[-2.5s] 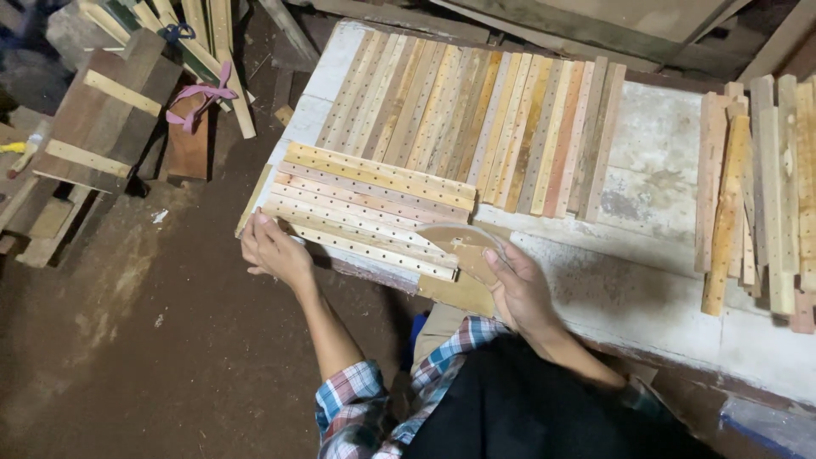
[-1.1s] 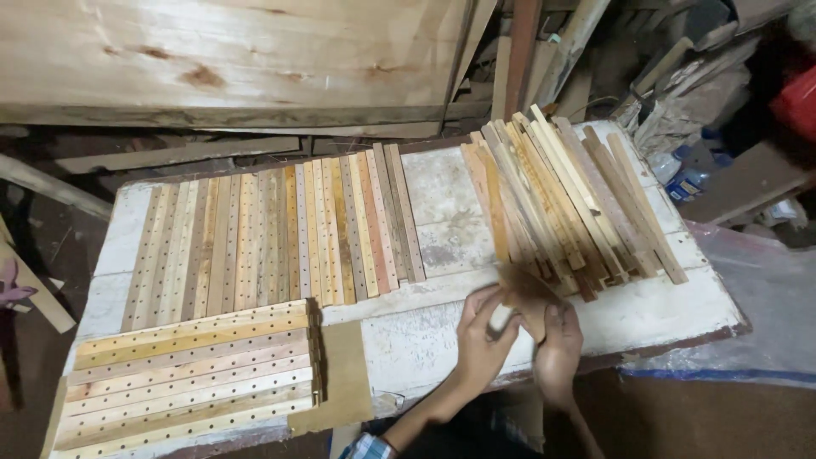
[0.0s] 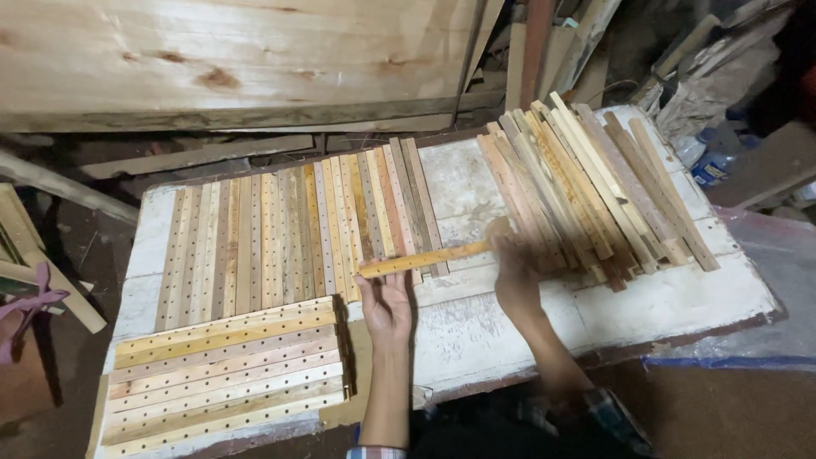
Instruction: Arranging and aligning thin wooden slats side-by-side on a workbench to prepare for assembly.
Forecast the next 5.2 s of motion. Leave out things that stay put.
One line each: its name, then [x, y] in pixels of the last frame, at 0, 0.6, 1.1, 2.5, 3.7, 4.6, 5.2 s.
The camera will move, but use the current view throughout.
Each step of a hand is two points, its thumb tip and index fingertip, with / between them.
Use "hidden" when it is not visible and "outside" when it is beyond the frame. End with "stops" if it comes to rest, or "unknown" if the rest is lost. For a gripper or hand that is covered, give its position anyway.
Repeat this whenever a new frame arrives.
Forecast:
brown sandpaper piece: [501, 235] [505, 231] [367, 255] [397, 249] [407, 253] [480, 237] [502, 233]
right hand: [503, 265]/[493, 243] [513, 265]/[501, 242] [430, 282]/[409, 264] [405, 285]/[392, 270] [417, 287]/[399, 275] [497, 261]/[480, 245] [503, 259]/[495, 241]

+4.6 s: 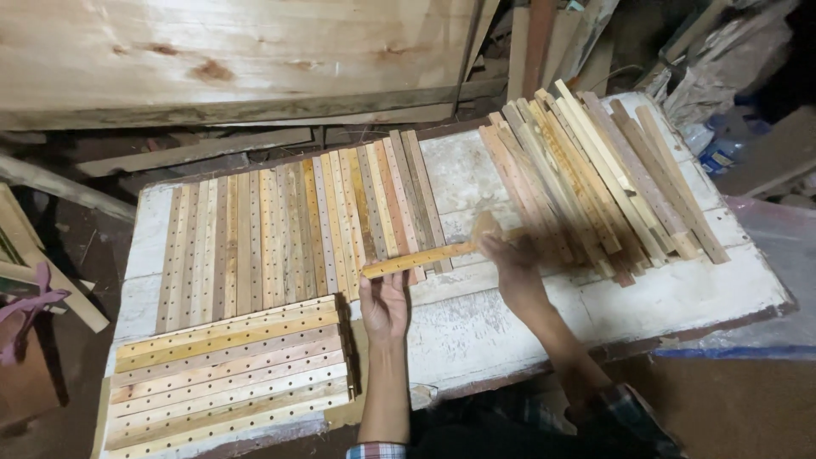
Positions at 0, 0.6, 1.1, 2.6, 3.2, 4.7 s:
brown sandpaper piece: [486, 229] [508, 226] [430, 236] [495, 223] [507, 224] [508, 227]
right hand: [503, 254]/[486, 238] [510, 252]/[501, 234] [436, 269]/[423, 255] [496, 248]/[484, 239] [505, 245]/[497, 235] [518, 239]/[507, 226]

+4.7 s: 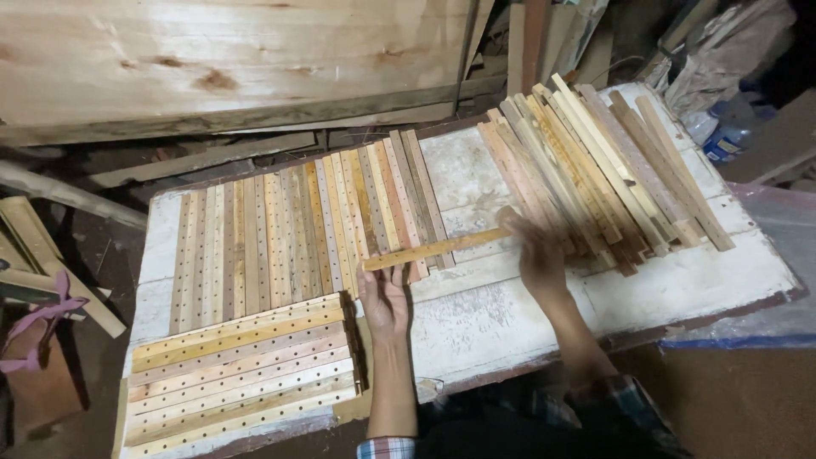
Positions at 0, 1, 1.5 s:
right hand: [520, 234]/[508, 221] [519, 243]/[504, 226] [505, 245]/[496, 228]

